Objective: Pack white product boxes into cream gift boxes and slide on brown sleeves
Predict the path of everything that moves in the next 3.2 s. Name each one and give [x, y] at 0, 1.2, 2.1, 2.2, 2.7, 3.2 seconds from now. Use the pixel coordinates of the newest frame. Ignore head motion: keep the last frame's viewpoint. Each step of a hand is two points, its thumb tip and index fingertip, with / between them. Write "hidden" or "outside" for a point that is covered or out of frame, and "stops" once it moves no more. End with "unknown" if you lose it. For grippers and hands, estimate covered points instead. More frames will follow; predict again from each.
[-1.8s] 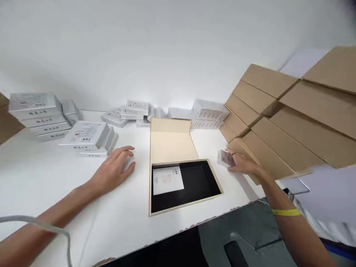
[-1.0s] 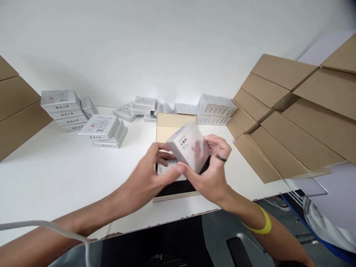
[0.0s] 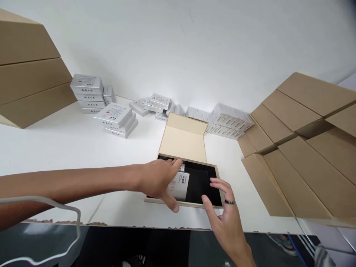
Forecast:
white product box: [177, 185] [163, 171] [157, 183] [157, 185] [161, 193] hidden
white product box: [113, 114] [138, 140] [148, 146] [153, 157] [164, 175] [170, 187]
left hand: [175, 217]/[179, 176] [133, 120]/[143, 132] [146, 125]/[151, 141] [161, 136]/[156, 147] [180, 159]/[184, 162] [160, 207]/[184, 184]
right hand: [207, 195]/[211, 185] [158, 185]/[171, 166] [149, 208]/[160, 169] [153, 198]/[164, 165] [178, 229]/[178, 195] [199, 215]/[200, 196]

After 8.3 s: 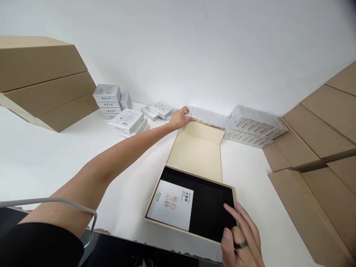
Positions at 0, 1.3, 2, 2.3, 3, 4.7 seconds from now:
white product box: [161, 108] [199, 105] [229, 112] hidden hidden hidden
left hand: [192, 121]/[189, 114] [198, 119]/[202, 93] [235, 123]/[233, 105] [211, 117]/[211, 113] [179, 121]/[172, 111] [180, 121]/[180, 101]
right hand: [228, 232]/[224, 246] [233, 241]/[229, 260] [233, 238]/[227, 250] [234, 240]/[226, 252] [232, 241]/[223, 252] [234, 247]/[229, 266]

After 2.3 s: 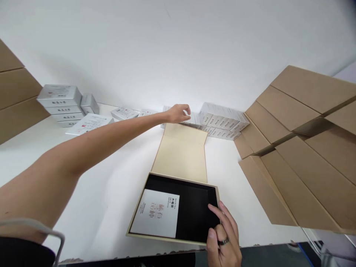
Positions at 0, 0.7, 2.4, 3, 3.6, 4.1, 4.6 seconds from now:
white product box: [124, 113] [124, 113] hidden [130, 120] [148, 120] stops
white product box: [148, 113] [153, 117] [154, 117] stops
left hand: [188, 118]/[187, 114] [158, 124]/[149, 114] [158, 124]/[156, 103] [149, 120]/[141, 105] [145, 130]/[147, 106] [147, 119]/[144, 109] unknown
right hand: [214, 229]/[209, 242] [213, 230]/[206, 243] [215, 236]/[212, 254] [215, 236]/[213, 251] [215, 235]/[211, 254] [214, 233]/[212, 255] [214, 234]/[212, 251]

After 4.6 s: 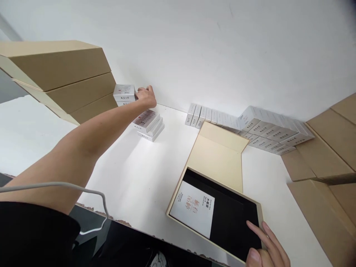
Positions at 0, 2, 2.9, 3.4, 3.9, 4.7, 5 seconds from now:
white product box: [146, 119] [145, 122] [213, 206] [241, 220] [236, 227] [233, 221] [233, 221]
right hand: [255, 251]/outside [253, 252]/[250, 261] [255, 252]/[245, 256] [254, 255]/[272, 251] [264, 265]/[276, 249] [254, 256]/[276, 246] [254, 256]/[274, 244]

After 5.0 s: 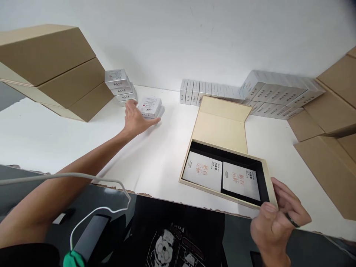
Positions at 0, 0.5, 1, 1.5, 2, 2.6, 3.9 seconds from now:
white product box: [183, 91] [183, 91] [182, 92] [186, 93] [240, 160] [209, 175] [210, 176]
left hand: [158, 121]/[137, 102] [179, 106]/[183, 88] [182, 95]/[180, 90] [176, 84]/[171, 76] [227, 180]/[224, 175] [203, 198]/[219, 167] [197, 113]/[190, 107]
right hand: [261, 202]/[279, 190] [261, 202]/[276, 194] [259, 200]/[274, 191] [270, 207]/[278, 190] [252, 197]/[264, 169] [236, 191]/[222, 169] [238, 198]/[224, 183]

